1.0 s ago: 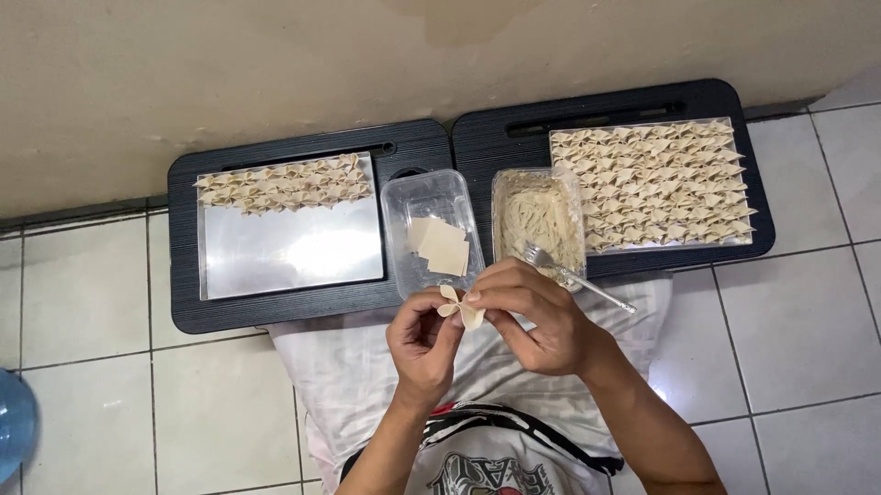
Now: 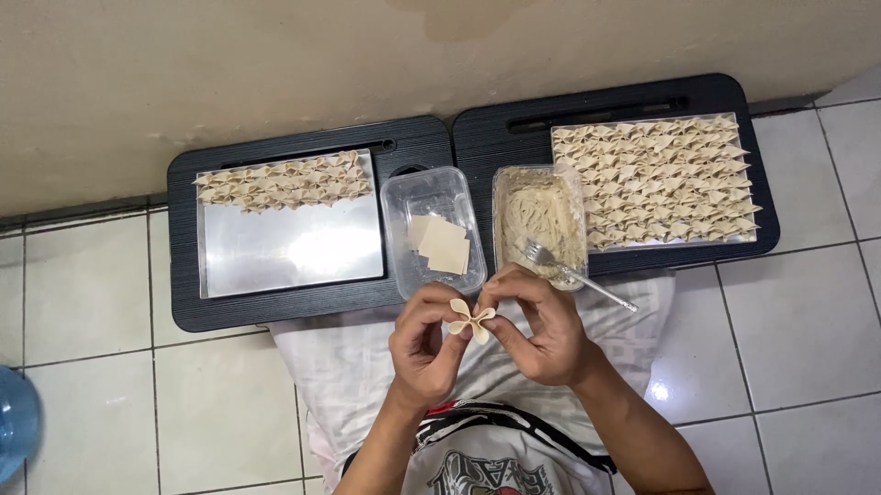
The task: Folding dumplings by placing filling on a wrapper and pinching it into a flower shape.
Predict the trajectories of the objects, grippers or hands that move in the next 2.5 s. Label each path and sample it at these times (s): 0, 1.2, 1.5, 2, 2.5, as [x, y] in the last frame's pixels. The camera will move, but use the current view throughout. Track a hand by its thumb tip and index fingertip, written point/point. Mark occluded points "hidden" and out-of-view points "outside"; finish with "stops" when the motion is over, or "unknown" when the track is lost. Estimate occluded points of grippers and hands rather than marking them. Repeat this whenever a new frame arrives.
right hand: [482, 318]/[485, 288] [489, 335]/[496, 307] [483, 332]/[497, 305] [487, 337]/[502, 302] [487, 338]/[503, 309]

